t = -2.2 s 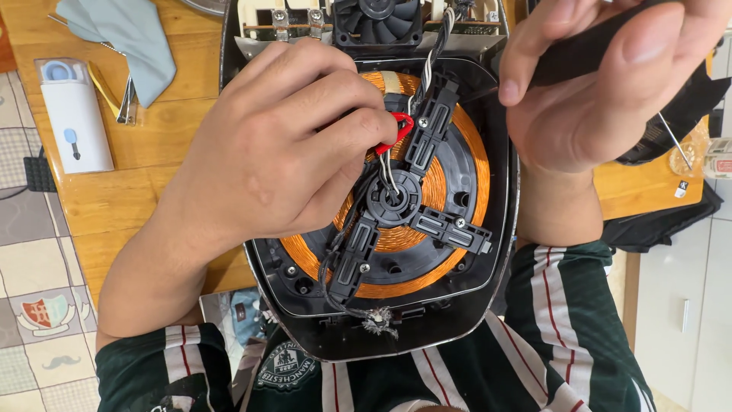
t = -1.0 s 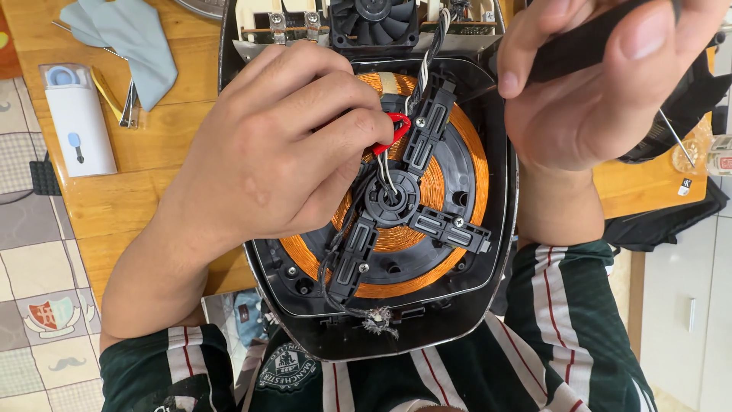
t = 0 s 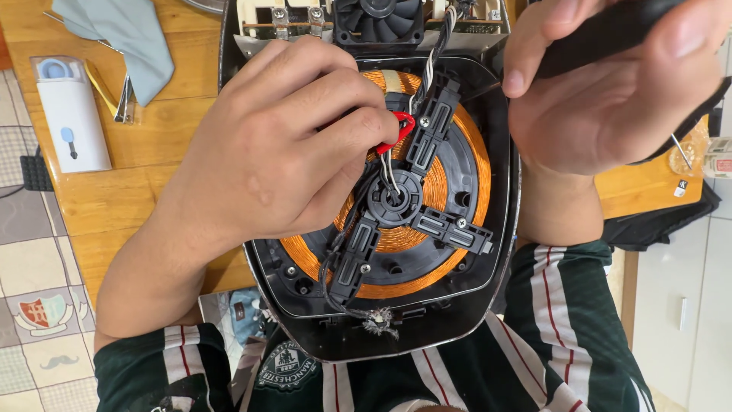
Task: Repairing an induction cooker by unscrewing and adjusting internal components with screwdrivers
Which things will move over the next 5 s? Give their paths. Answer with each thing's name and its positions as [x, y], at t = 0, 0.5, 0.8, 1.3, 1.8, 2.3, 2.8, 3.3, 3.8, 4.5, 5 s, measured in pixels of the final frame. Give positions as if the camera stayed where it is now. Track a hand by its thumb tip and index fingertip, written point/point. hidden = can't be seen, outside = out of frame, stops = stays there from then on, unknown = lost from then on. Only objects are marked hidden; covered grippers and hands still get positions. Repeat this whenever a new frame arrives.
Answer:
right hand: [684, 31]/[653, 35] [711, 13]/outside [659, 31]/[656, 9] [658, 32]/[646, 38] [652, 36]/[647, 41] [656, 26]/[643, 14] [654, 21]/outside [662, 37]/[651, 36] [698, 19]/[665, 20] [656, 19]/outside [662, 13]/outside

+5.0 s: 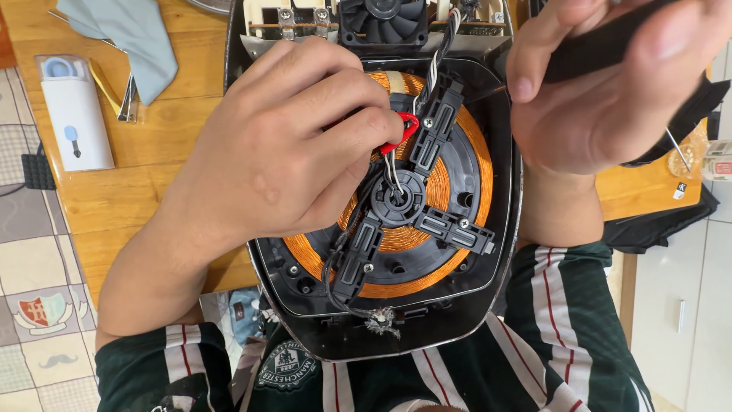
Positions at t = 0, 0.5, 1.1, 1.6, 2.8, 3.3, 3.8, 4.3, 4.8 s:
right hand: [662, 20]/outside [667, 24]/outside [696, 16]/outside [712, 13]/outside [665, 12]/[630, 1] [672, 9]/outside [702, 17]/[566, 12] [723, 18]/outside [725, 23]/[593, 5]

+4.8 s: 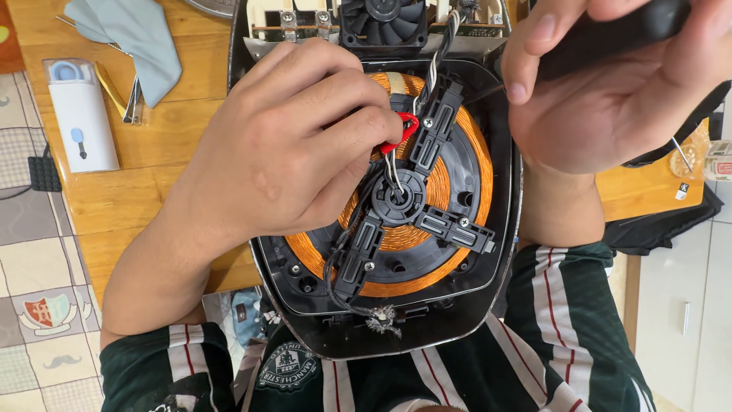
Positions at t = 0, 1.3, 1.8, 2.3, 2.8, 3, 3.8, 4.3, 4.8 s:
left hand: [372, 118]/[383, 131] [373, 117]/[382, 130] [373, 113]/[384, 129] [371, 114]/[382, 130] [375, 115]/[383, 129] [370, 113]/[383, 127] [358, 103]/[379, 134] stops
right hand: [718, 21]/[589, 5] [683, 27]/[612, 7] [676, 26]/[634, 9] [713, 9]/outside [716, 12]/outside [669, 16]/[650, 21] [712, 17]/outside [666, 24]/[657, 31] [665, 18]/outside

